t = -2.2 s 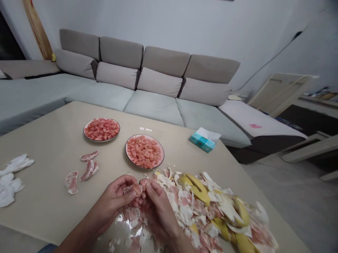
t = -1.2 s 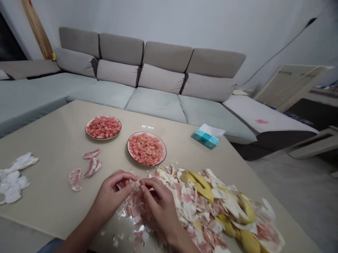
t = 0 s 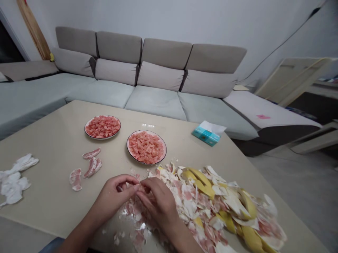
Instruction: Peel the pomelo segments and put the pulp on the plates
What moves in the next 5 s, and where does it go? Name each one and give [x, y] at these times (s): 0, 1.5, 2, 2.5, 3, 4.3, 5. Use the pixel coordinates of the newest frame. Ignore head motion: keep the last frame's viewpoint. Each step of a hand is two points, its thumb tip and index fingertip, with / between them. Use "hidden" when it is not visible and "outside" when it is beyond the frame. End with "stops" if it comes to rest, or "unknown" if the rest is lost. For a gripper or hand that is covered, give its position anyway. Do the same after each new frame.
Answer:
pink pomelo segment: [128, 186] [131, 187] [131, 186] [128, 183] [125, 173] [113, 168] [136, 180]
left hand: [139, 186]/[139, 183] [138, 187]/[140, 184] [138, 186]/[139, 185] [139, 182]/[137, 181] [137, 168]/[135, 167] [115, 167]/[116, 162] [136, 181]/[136, 177]
right hand: [140, 192]/[138, 185] [141, 184]/[138, 189] [140, 185]/[138, 186] [149, 177]/[144, 179] [155, 172]/[150, 173] [143, 134]/[144, 133] [141, 181]/[138, 178]

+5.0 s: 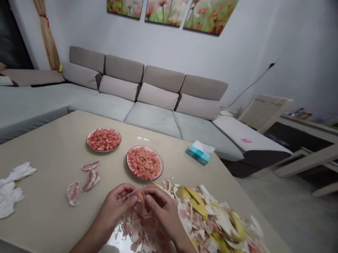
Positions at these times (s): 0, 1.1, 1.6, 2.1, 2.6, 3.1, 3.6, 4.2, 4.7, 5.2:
pink pomelo segment: [138, 195] [139, 201] [137, 198] [138, 196] [129, 187] [133, 194] [132, 195] [128, 201] [125, 197] [129, 194]
left hand: [139, 196]/[138, 192] [145, 202]/[144, 201] [144, 200]/[142, 199] [138, 193]/[137, 191] [129, 187]/[129, 184] [135, 192]/[137, 194] [133, 190]/[134, 196] [138, 203]/[138, 207] [123, 179]/[132, 183] [134, 191]/[134, 184]
right hand: [144, 196]/[140, 194] [144, 204]/[143, 206] [144, 200]/[142, 201] [146, 194]/[142, 194] [145, 186]/[143, 187] [138, 190]/[136, 190] [140, 188]/[138, 195] [149, 160]/[146, 161] [140, 190]/[137, 189] [138, 197]/[132, 199]

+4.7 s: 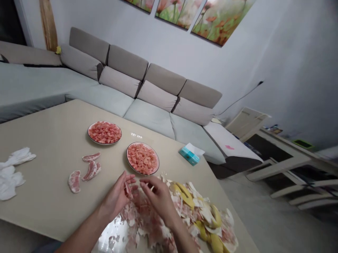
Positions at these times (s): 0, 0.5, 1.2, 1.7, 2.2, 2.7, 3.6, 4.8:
pink pomelo segment: [128, 188] [132, 185] [140, 190] [141, 189] [135, 188] [138, 192] [140, 195] [130, 186]
left hand: [127, 171]/[134, 175] [138, 182]/[136, 176] [146, 193]/[143, 189] [144, 187]/[144, 184] [140, 187]/[139, 182] [144, 192]/[142, 195] [145, 192]/[142, 200] [135, 186]/[136, 181]
right hand: [142, 182]/[139, 181] [140, 188]/[135, 189] [145, 197]/[143, 200] [146, 191]/[143, 195] [152, 186]/[148, 190] [149, 188]/[146, 186] [146, 191]/[144, 196] [152, 160]/[149, 162]

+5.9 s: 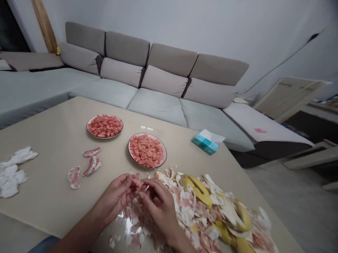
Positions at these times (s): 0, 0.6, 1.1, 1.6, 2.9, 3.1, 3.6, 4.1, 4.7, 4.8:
pink pomelo segment: [136, 182] [139, 187] [139, 184] [139, 185] [143, 187] [141, 189] [139, 183] [140, 187] [141, 194] [141, 194]
left hand: [134, 176]/[138, 180] [141, 182]/[142, 186] [141, 186]/[138, 179] [143, 189]/[139, 181] [144, 192]/[145, 181] [144, 189]/[143, 180] [142, 188]/[140, 179] [144, 191]/[142, 182] [143, 189]/[146, 191] [143, 190]/[145, 193]
right hand: [141, 192]/[140, 181] [147, 191]/[142, 186] [141, 190]/[139, 189] [145, 188]/[141, 189] [144, 192]/[146, 196] [144, 192]/[146, 196] [144, 191]/[144, 182] [146, 189]/[141, 191] [147, 190]/[144, 197] [148, 190]/[145, 197]

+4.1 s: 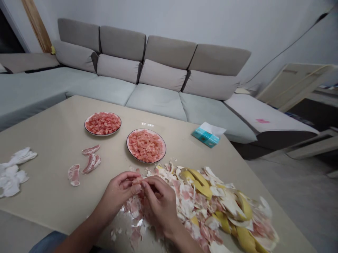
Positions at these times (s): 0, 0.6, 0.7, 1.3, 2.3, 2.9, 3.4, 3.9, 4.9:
pink pomelo segment: [138, 181] [138, 189] [138, 189] [138, 189] [132, 175] [138, 182] [140, 184] [138, 184] [129, 176]
left hand: [141, 185]/[140, 177] [141, 184]/[144, 185] [140, 184]/[143, 187] [139, 185]/[141, 186] [133, 176]/[132, 166] [140, 185]/[139, 182] [139, 186]/[138, 185] [140, 186]/[139, 187] [134, 178]/[133, 174]
right hand: [144, 183]/[139, 185] [144, 184]/[142, 191] [145, 184]/[143, 192] [145, 186]/[144, 192] [144, 188]/[141, 192] [140, 187]/[140, 184] [145, 184]/[140, 186] [145, 183]/[141, 184] [144, 160]/[142, 159]

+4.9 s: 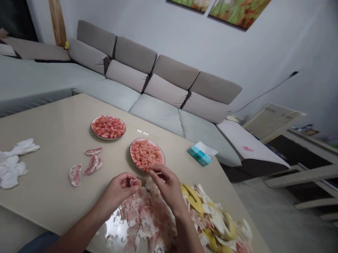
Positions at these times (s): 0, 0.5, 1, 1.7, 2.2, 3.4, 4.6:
right hand: [151, 170]/[148, 168] [145, 187]/[142, 190] [145, 192]/[143, 195] [146, 188]/[143, 189] [143, 190]/[140, 188] [142, 184]/[139, 184] [144, 187]/[141, 185]

